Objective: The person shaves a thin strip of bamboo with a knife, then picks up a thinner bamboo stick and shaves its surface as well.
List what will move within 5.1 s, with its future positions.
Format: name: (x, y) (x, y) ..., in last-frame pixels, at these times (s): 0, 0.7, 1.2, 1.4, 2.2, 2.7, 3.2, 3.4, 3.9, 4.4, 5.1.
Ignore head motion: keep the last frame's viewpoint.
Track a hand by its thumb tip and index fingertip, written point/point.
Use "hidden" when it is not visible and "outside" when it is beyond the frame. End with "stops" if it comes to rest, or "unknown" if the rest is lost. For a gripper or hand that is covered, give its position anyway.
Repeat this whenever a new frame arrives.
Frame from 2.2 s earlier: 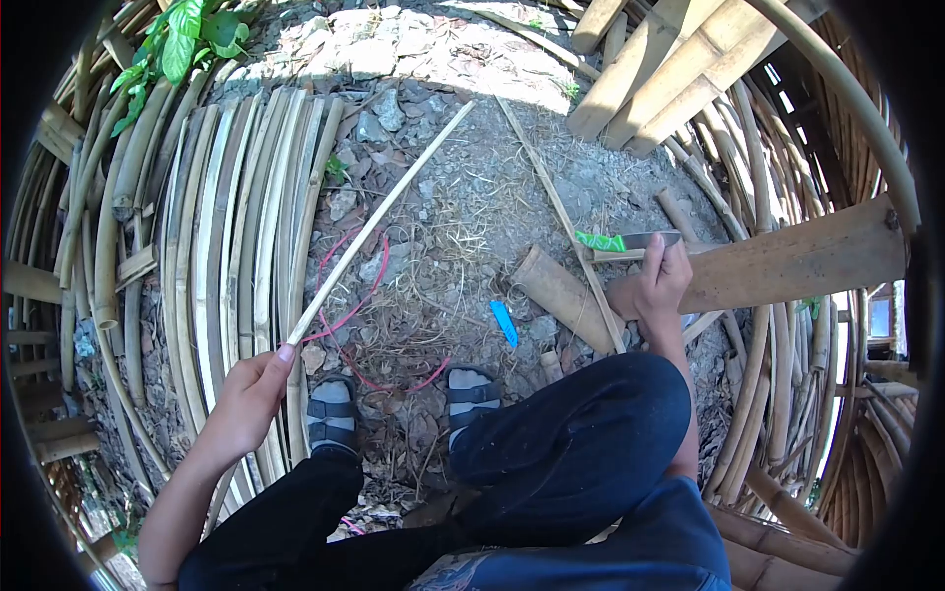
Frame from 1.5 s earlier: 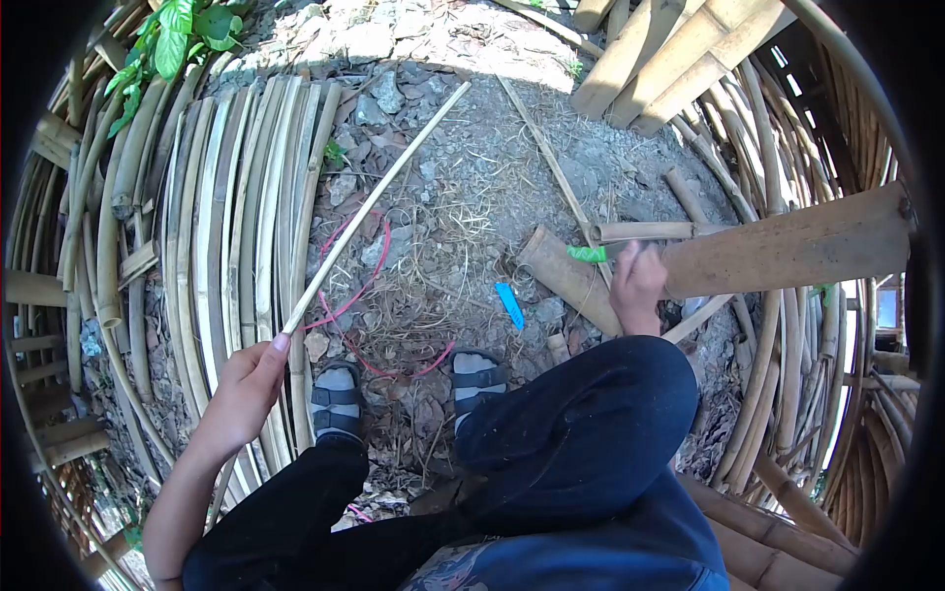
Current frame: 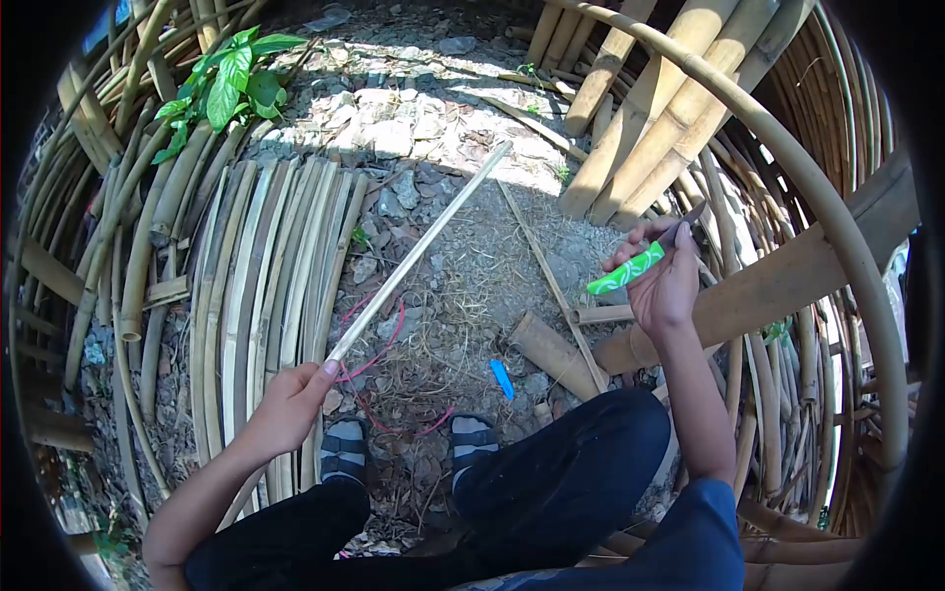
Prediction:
long pale bamboo strip: (412, 256) (442, 244) (449, 232) (441, 225) (446, 271) (431, 271) (437, 273) (444, 286) (473, 318) (434, 296) (469, 247)
green-handled knife: (656, 253) (504, 263) (416, 339) (431, 297) (582, 192) (499, 247) (542, 200) (568, 193) (657, 191) (633, 201) (514, 290)
left hand: (332, 365)/(321, 405) (362, 374)/(335, 396) (367, 376)/(355, 393) (358, 374)/(351, 391) (347, 403)/(333, 428) (341, 403)/(322, 432) (339, 405)/(325, 437) (344, 414)/(329, 444) (344, 438)/(322, 466) (343, 404)/(323, 436) (353, 356)/(338, 375)
right hand: (684, 224)/(654, 231) (516, 244)/(473, 283) (406, 355)/(443, 347) (417, 316)/(459, 312) (575, 196)/(594, 228) (490, 254)/(522, 265) (538, 214)/(563, 229) (568, 207)/(587, 227) (653, 190)/(640, 222) (621, 201)/(619, 240) (524, 307)/(518, 347)

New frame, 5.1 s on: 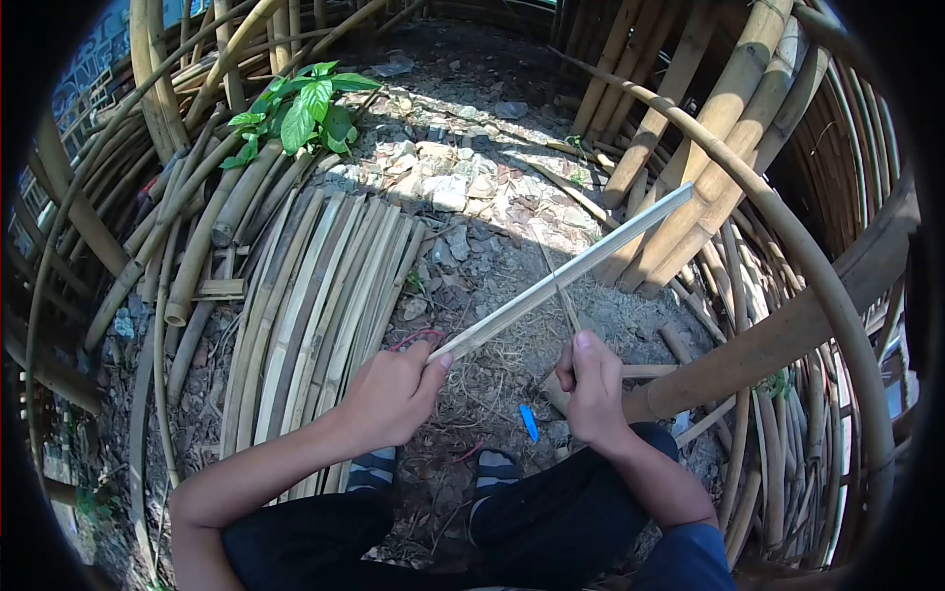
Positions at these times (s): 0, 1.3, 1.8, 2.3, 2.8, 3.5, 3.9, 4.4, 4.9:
long pale bamboo strip: (543, 290) (532, 273) (543, 265) (529, 275) (526, 283) (524, 278) (525, 274) (515, 278) (477, 269)
green-handled knife: (573, 322) (499, 344) (519, 328) (499, 348) (568, 279) (517, 319) (530, 307) (529, 304) (657, 253)
left hand: (447, 359)/(424, 376) (433, 371)/(421, 372) (435, 364)/(422, 367) (424, 374)/(412, 381) (425, 380)/(406, 391) (419, 379)/(405, 384) (418, 374)/(406, 377) (408, 382)/(394, 388) (368, 386)/(355, 396)
right hand: (581, 333)/(570, 365) (495, 353)/(525, 362) (506, 337)/(545, 342) (496, 351)/(531, 359) (560, 285)/(587, 301) (509, 331)/(540, 342) (522, 317)/(554, 329) (533, 305)/(559, 319) (662, 257)/(658, 287)

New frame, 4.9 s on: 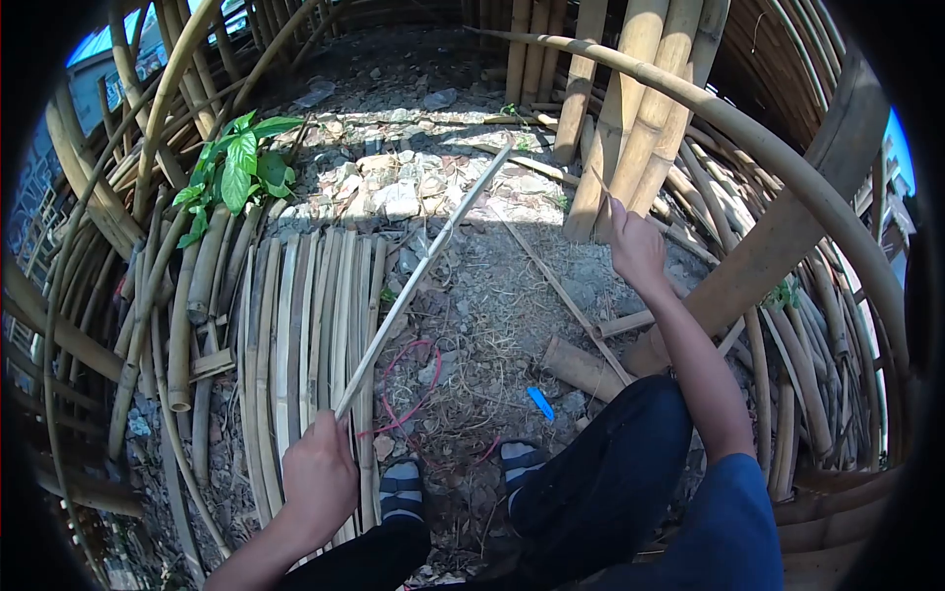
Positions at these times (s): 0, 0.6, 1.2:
long pale bamboo strip: (415, 279) (440, 283) (397, 270)
green-handled knife: (610, 199) (479, 278) (602, 196)
left hand: (344, 426)/(335, 439) (364, 419)/(353, 427) (336, 420)/(327, 431)
right hand: (615, 202)/(623, 234) (479, 288)/(513, 296) (592, 198)/(602, 226)

